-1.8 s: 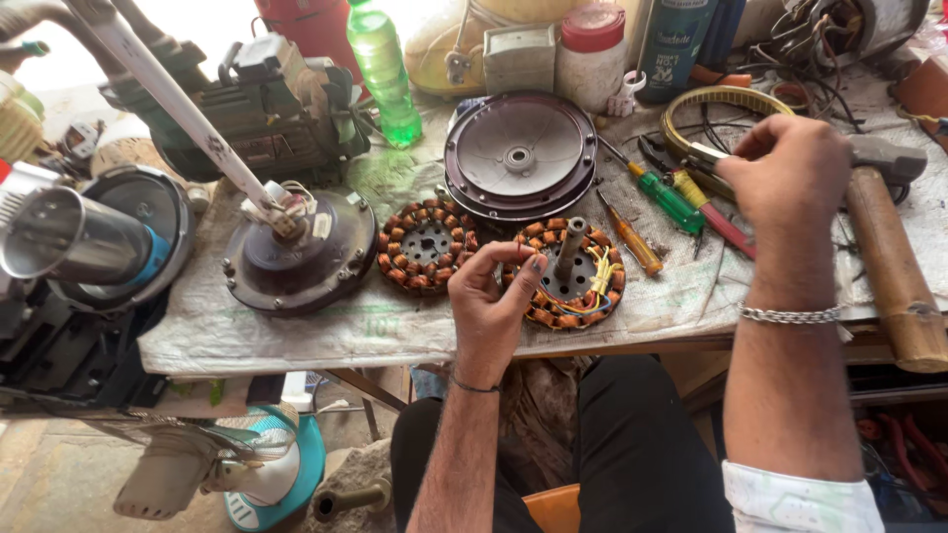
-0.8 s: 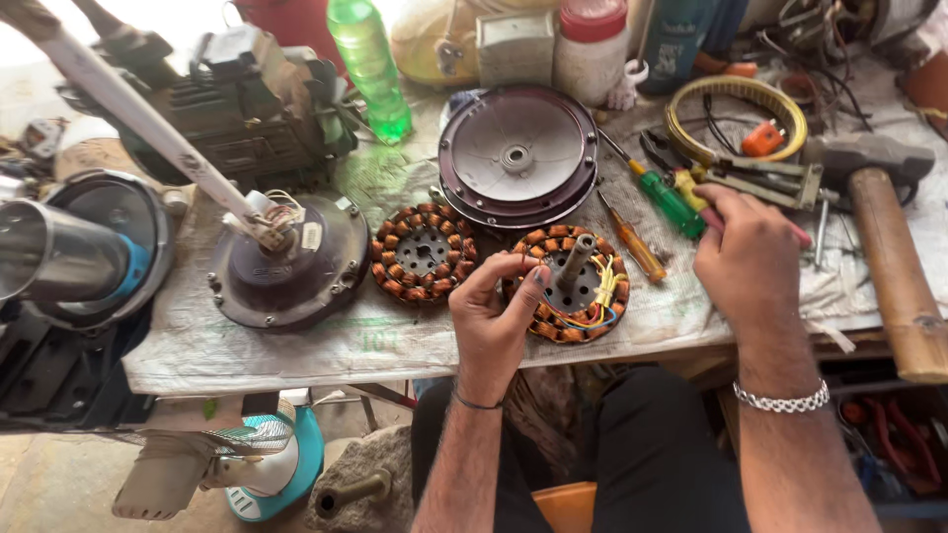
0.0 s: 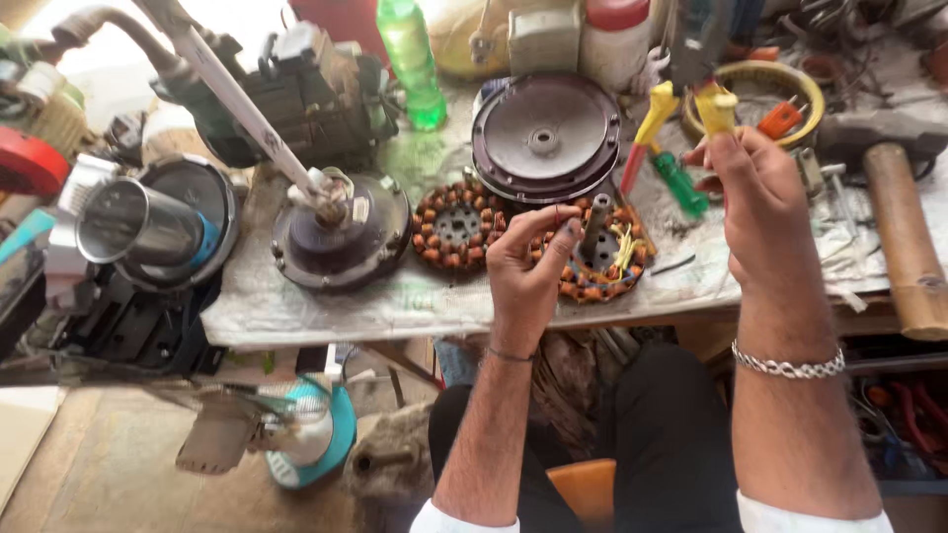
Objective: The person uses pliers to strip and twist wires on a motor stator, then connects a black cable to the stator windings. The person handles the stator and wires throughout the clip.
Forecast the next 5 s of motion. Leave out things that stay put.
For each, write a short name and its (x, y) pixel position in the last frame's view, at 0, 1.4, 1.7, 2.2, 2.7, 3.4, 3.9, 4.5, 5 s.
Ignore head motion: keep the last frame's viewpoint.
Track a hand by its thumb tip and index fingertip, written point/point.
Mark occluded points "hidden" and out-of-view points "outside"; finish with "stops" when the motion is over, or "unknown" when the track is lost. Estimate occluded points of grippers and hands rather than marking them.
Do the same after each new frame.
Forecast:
pliers with red handles and yellow tape: (690, 107) (628, 272) (631, 272) (643, 271) (639, 261) (638, 258) (642, 265) (641, 254) (643, 257)
left hand: (575, 232)/(575, 216) (575, 237)/(579, 219) (580, 234)/(586, 218) (543, 229)/(496, 194) (598, 217)/(597, 209) (596, 218)/(597, 213) (595, 221)/(606, 225) (587, 223)/(595, 205) (591, 232)/(600, 210)
right hand: (721, 142)/(700, 158) (635, 334)/(634, 318) (636, 331)/(632, 310) (643, 322)/(639, 304) (645, 319)/(637, 290) (638, 318)/(652, 309) (647, 319)/(635, 297) (637, 311)/(652, 283) (638, 297)/(665, 275)

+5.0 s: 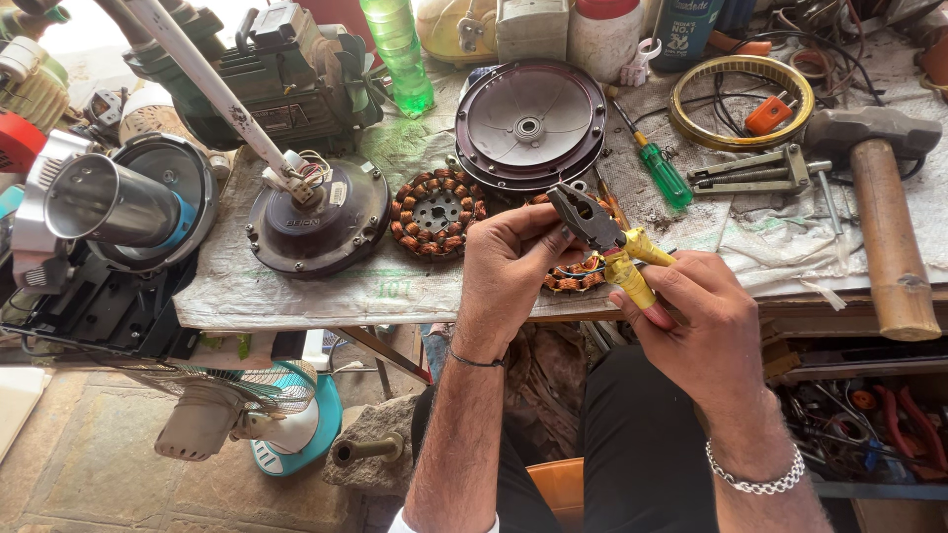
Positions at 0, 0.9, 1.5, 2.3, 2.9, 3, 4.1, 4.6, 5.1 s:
left hand: (569, 228)/(579, 206) (575, 232)/(580, 235) (573, 238)/(578, 232) (569, 234)/(578, 236) (567, 232)/(577, 242) (566, 233)/(578, 239) (567, 239)/(581, 228) (567, 227)/(586, 230) (562, 227)/(572, 206)
right hand: (615, 296)/(643, 274) (625, 293)/(646, 274) (634, 295)/(646, 268) (627, 295)/(642, 279) (626, 292)/(637, 272) (629, 294)/(640, 273) (629, 299)/(638, 280) (615, 318)/(626, 302) (608, 303)/(629, 277)

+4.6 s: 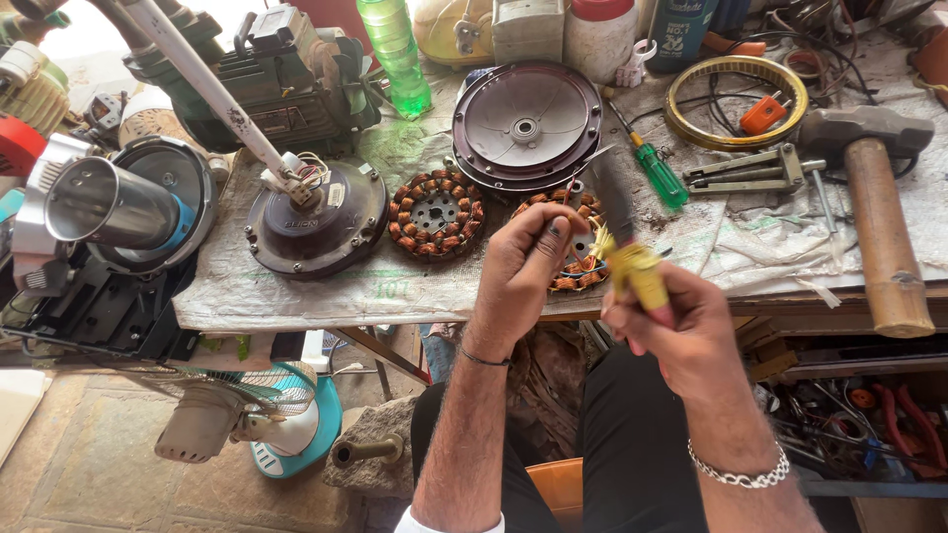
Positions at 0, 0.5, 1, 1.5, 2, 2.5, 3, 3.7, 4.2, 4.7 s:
pliers with red handles and yellow tape: (631, 261) (618, 251) (618, 259) (614, 271) (618, 272) (693, 142) (680, 119) (692, 113) stops
left hand: (565, 226)/(583, 229) (560, 226)/(569, 205) (557, 231)/(570, 220) (559, 238)/(578, 235) (547, 237)/(570, 227) (566, 240)/(587, 242) (586, 224)/(584, 195) (488, 195)/(510, 182) (538, 217)/(520, 210) (558, 216)/(552, 209)
right hand: (613, 316)/(624, 300) (606, 301)/(627, 275) (615, 298)/(633, 277) (618, 309)/(629, 291) (635, 326)/(617, 304) (622, 214)/(662, 193) (598, 201)/(648, 166) (609, 191)/(657, 154) (600, 197)/(652, 162) (613, 183)/(654, 162)

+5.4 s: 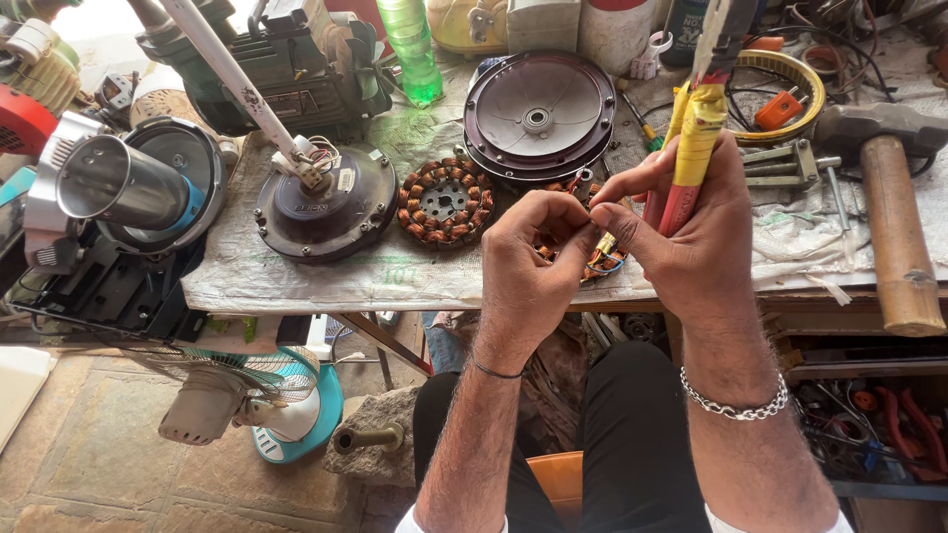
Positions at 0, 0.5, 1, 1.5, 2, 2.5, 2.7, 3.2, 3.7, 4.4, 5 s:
pliers with red handles and yellow tape: (699, 113) (691, 116) (706, 111) (696, 115) (696, 116) (703, 113) (707, 113) (701, 118) (714, 117) (714, 118) (727, 114)
left hand: (597, 225)/(586, 216) (598, 227)/(590, 224) (596, 226)/(595, 220) (587, 224)/(582, 222) (598, 225)/(598, 221) (606, 228)/(595, 233) (604, 230)/(589, 230) (597, 226)/(582, 227) (608, 232)/(595, 232) (605, 231)/(606, 213) (599, 227)/(594, 219)
right hand: (596, 209)/(661, 169) (606, 210)/(652, 164) (610, 201)/(669, 159) (600, 204)/(656, 161) (608, 208)/(659, 165) (613, 201)/(669, 174) (613, 201)/(672, 175) (606, 207)/(660, 164) (605, 214)/(669, 172) (607, 212)/(669, 172) (621, 196)/(678, 159)

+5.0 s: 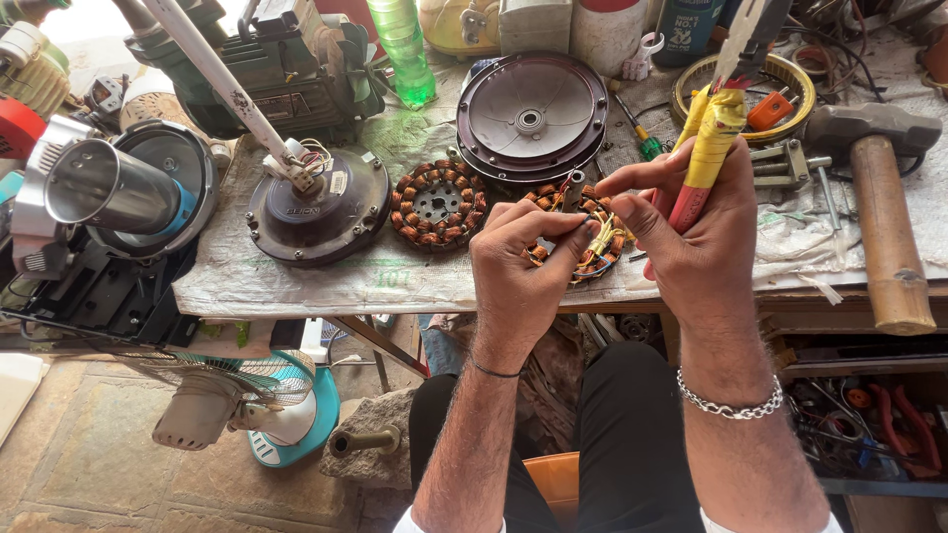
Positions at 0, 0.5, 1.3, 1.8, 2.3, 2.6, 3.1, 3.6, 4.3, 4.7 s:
pliers with red handles and yellow tape: (715, 116) (701, 119) (665, 176) (651, 181) stops
left hand: (591, 228)/(587, 220) (597, 233)/(590, 221) (571, 244)/(547, 203) (568, 250)/(561, 223) (552, 243)/(523, 215) (595, 267)/(592, 256) (590, 268)/(584, 259) (588, 265)/(583, 256) (571, 277)/(563, 283) (575, 279)/(573, 276)
right hand: (612, 197)/(668, 160) (599, 205)/(661, 169) (651, 208)/(667, 180) (606, 249)/(597, 232) (607, 262)/(601, 241) (607, 263)/(599, 237) (608, 262)/(598, 238) (603, 257)/(595, 236) (591, 273)/(591, 254) (590, 272)/(595, 258)

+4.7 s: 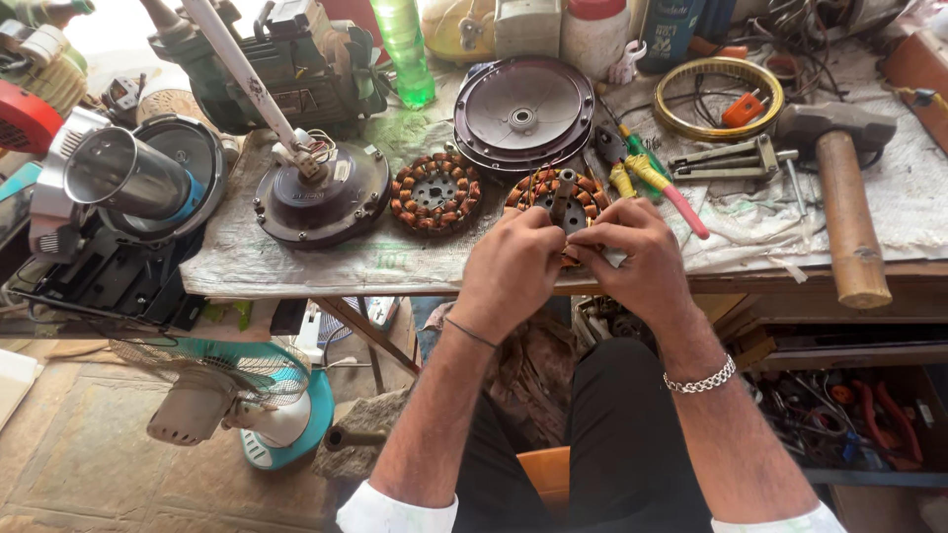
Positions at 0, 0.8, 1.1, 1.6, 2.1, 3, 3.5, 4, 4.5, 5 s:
left hand: (557, 257)/(555, 254) (556, 257)/(554, 255) (555, 253)/(555, 251) (552, 257)/(553, 256) (551, 261)/(550, 257) (529, 262)/(547, 249) (539, 260)/(541, 253) (526, 225)/(512, 229) (538, 205)/(516, 184) (532, 212)/(524, 202)
right hand: (572, 252)/(576, 237) (572, 250)/(575, 236) (573, 252)/(574, 238) (576, 255)/(577, 240) (573, 255)/(572, 241) (571, 254)/(568, 240) (572, 256)/(569, 240) (572, 253)/(571, 241) (577, 240)/(574, 226) (625, 214)/(625, 187)

